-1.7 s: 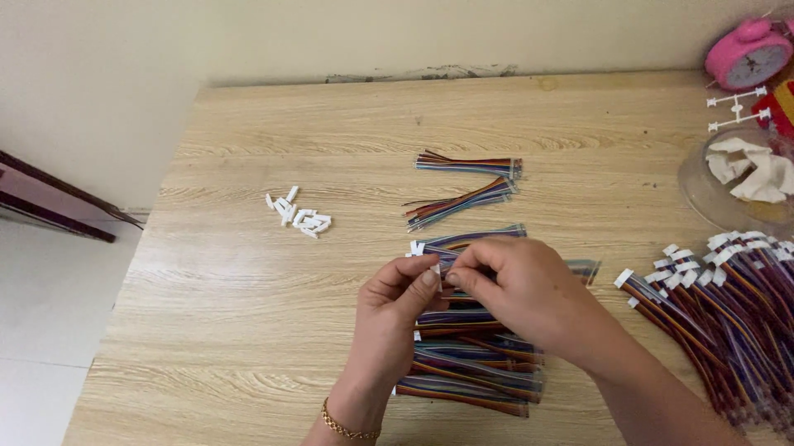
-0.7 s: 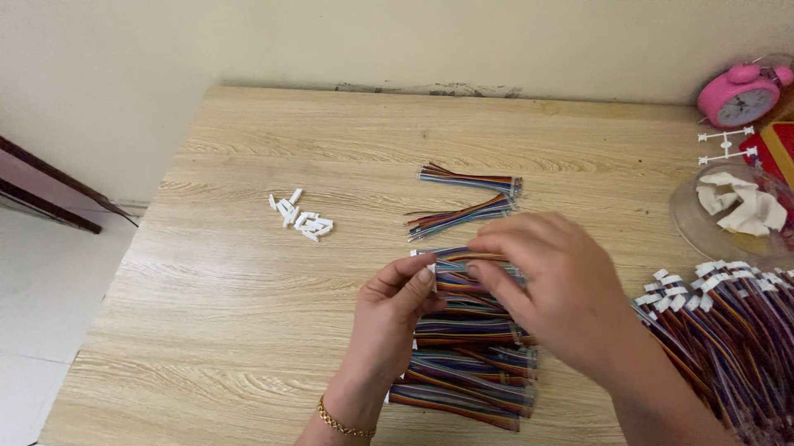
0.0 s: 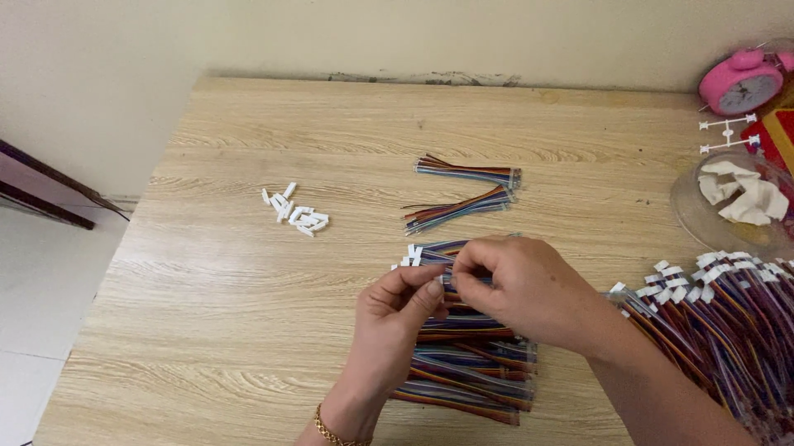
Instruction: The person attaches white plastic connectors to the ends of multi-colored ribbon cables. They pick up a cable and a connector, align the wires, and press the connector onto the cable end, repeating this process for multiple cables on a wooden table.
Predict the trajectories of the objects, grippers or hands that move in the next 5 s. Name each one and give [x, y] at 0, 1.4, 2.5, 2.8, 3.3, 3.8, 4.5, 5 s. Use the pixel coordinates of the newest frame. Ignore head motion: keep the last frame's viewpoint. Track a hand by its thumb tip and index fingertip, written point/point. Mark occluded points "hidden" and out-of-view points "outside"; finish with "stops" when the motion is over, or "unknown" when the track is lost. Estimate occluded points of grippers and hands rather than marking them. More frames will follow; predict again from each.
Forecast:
ribbon cable with white connector: [515, 285] [474, 277] [473, 283] [473, 283] hidden hidden hidden hidden
multi-colored ribbon cable: [469, 171] [469, 171] [469, 171] [476, 168] [454, 182] [400, 235] [409, 225] [417, 224]
multi-colored ribbon cable: [469, 170] [469, 170] [469, 170] [477, 165] [514, 167] stops
left hand: [437, 285]/[443, 270] [411, 269]/[420, 259] [401, 297]/[396, 280] [398, 291]/[394, 270] [434, 258]/[433, 239] [427, 231]/[444, 234] [451, 241]/[460, 247] [446, 237]/[455, 244]
right hand: [456, 285]/[463, 276] [449, 283]/[462, 283] [515, 170]/[520, 157] [512, 180]/[522, 168] [519, 185]/[516, 184] [475, 252]/[467, 223] [476, 248]/[461, 245] [479, 247]/[466, 244]

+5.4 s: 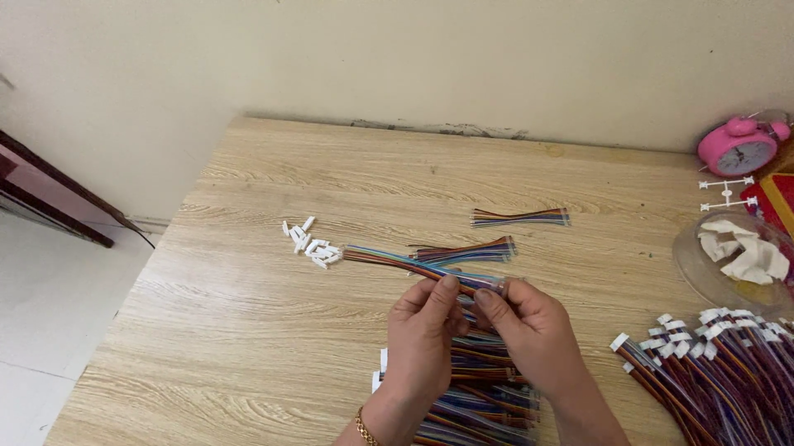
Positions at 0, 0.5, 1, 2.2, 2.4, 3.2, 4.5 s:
multi-colored ribbon cable: [424, 269] [438, 276] [457, 297] [490, 301] [495, 300] [504, 307] [508, 307]
left hand: [448, 279]/[453, 293] [414, 272]/[422, 277] [397, 271]/[404, 275] [450, 294]/[456, 293] [451, 296]/[456, 296] [448, 295]/[449, 307] [446, 295]/[460, 291]
right hand: [485, 296]/[474, 299] [496, 290]/[488, 300] [508, 290]/[511, 284] [469, 299]/[464, 298] [469, 300]/[465, 301] [465, 309]/[470, 305] [471, 302]/[475, 305]

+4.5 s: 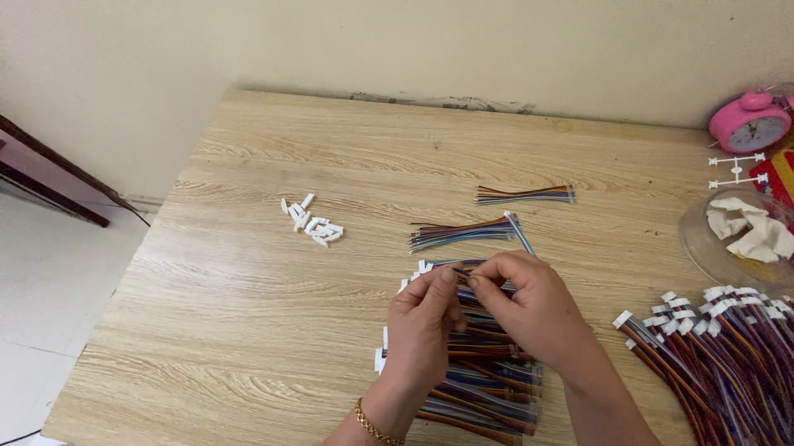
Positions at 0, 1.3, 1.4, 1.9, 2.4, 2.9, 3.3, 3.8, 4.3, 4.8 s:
multi-colored ribbon cable: [511, 285] [510, 285] [510, 285] [502, 285] [501, 284] [509, 292] [512, 299] [520, 307] [525, 312] [546, 307]
white plastic connector: hidden hidden hidden hidden hidden hidden [422, 266] [435, 278] [443, 285] [449, 289]
left hand: [449, 273]/[462, 269] [444, 276]/[453, 277] [444, 275]/[452, 279] [438, 276]/[441, 290] [331, 235]/[325, 229] [338, 238]/[334, 237] [417, 274]/[423, 256] [436, 285]/[443, 276] [435, 287]/[444, 270] [442, 293]/[452, 272]
right hand: [474, 281]/[478, 283] [464, 282]/[465, 284] [464, 283]/[466, 284] [460, 293]/[463, 291] [459, 284]/[465, 290] [459, 286]/[463, 297] [469, 298]/[470, 304] [476, 305]/[478, 308] [474, 312]/[483, 317] [478, 311]/[491, 314]

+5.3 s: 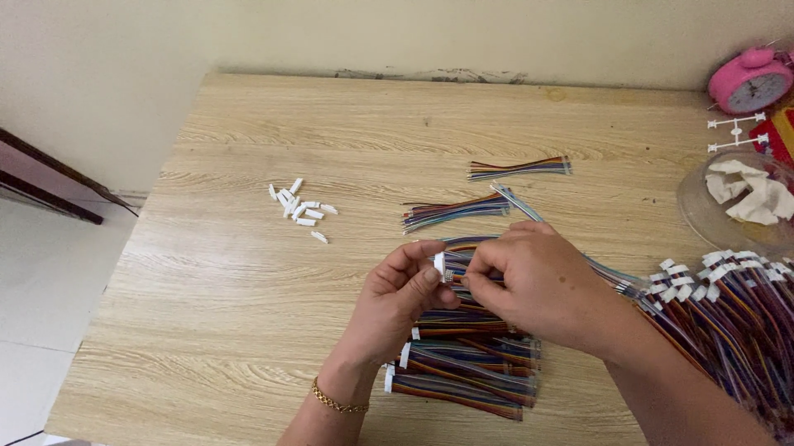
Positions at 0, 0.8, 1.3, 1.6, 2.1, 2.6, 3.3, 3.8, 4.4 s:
multi-colored ribbon cable: [543, 273] [551, 273] [553, 274] [552, 274] [556, 274] [564, 270] [561, 272] [558, 274] [552, 274]
left hand: [434, 269]/[442, 248] [438, 271]/[446, 251] [441, 273]/[448, 251] [440, 273]/[445, 250] [446, 276]/[451, 252] [443, 272]/[451, 251] [445, 275]/[450, 253] [449, 276]/[454, 254] [443, 270]/[449, 247]

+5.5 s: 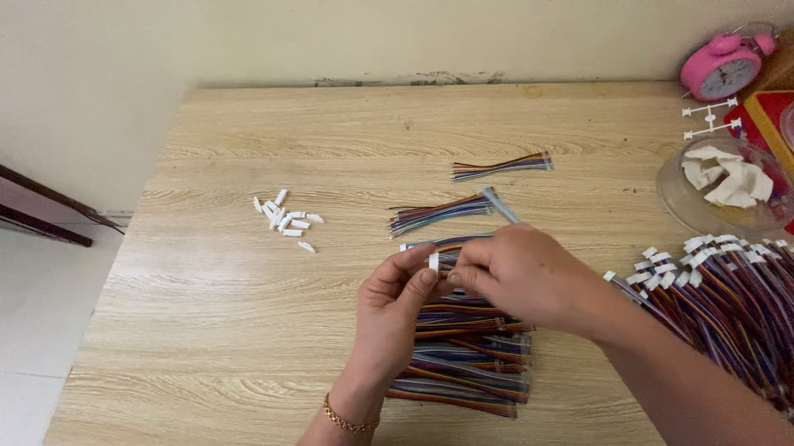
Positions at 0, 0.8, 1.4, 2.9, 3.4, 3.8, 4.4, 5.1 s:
multi-colored ribbon cable: [527, 273] [528, 266] [460, 253] [445, 248] [447, 261] [461, 263] [488, 272] [490, 275]
white plastic connector: [434, 264] [435, 267] [384, 250] hidden hidden hidden hidden hidden
left hand: [430, 272]/[434, 250] [435, 276]/[436, 258] [381, 256]/[385, 236] [468, 258]/[474, 263] [445, 250]/[451, 249] [399, 236]/[408, 240] [444, 252]/[452, 255] [442, 256]/[456, 249]
right hand: [453, 279]/[468, 279] [449, 281]/[467, 286] [511, 234]/[511, 220] [483, 266]/[481, 262] [490, 273]/[490, 274] [522, 273]/[515, 280] [462, 262]/[454, 255] [469, 262]/[467, 263]

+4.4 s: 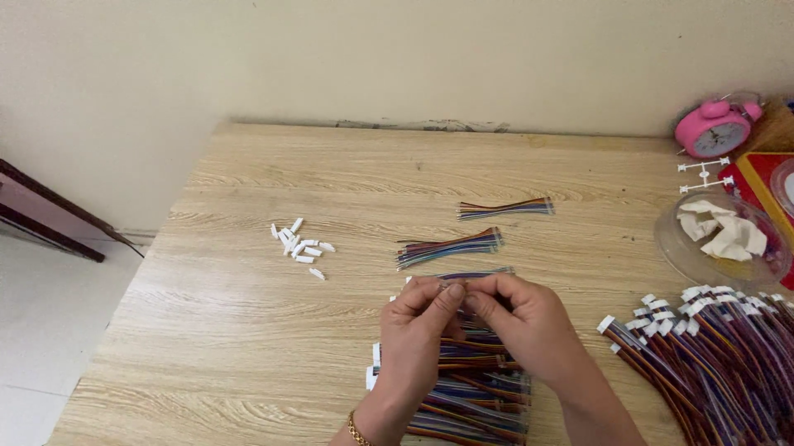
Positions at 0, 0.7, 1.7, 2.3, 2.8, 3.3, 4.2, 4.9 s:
multi-colored ribbon cable: [496, 310] [498, 313] [497, 314] [498, 315] [498, 313] [499, 313] [505, 325] [510, 324]
white plastic connector: hidden hidden hidden hidden [437, 329] [442, 324] [440, 314] [439, 308]
left hand: [455, 288]/[462, 291] [453, 292]/[466, 286] [453, 291]/[462, 299] [443, 290]/[453, 297] [430, 309]/[441, 310] [440, 324]/[445, 322] [430, 301]/[436, 311] [431, 298]/[440, 309]
right hand: [471, 298]/[463, 291] [478, 299]/[476, 300] [480, 308]/[479, 310] [469, 301]/[466, 293] [483, 296]/[481, 296] [483, 294]/[486, 293] [461, 317]/[469, 310] [462, 314]/[474, 309]

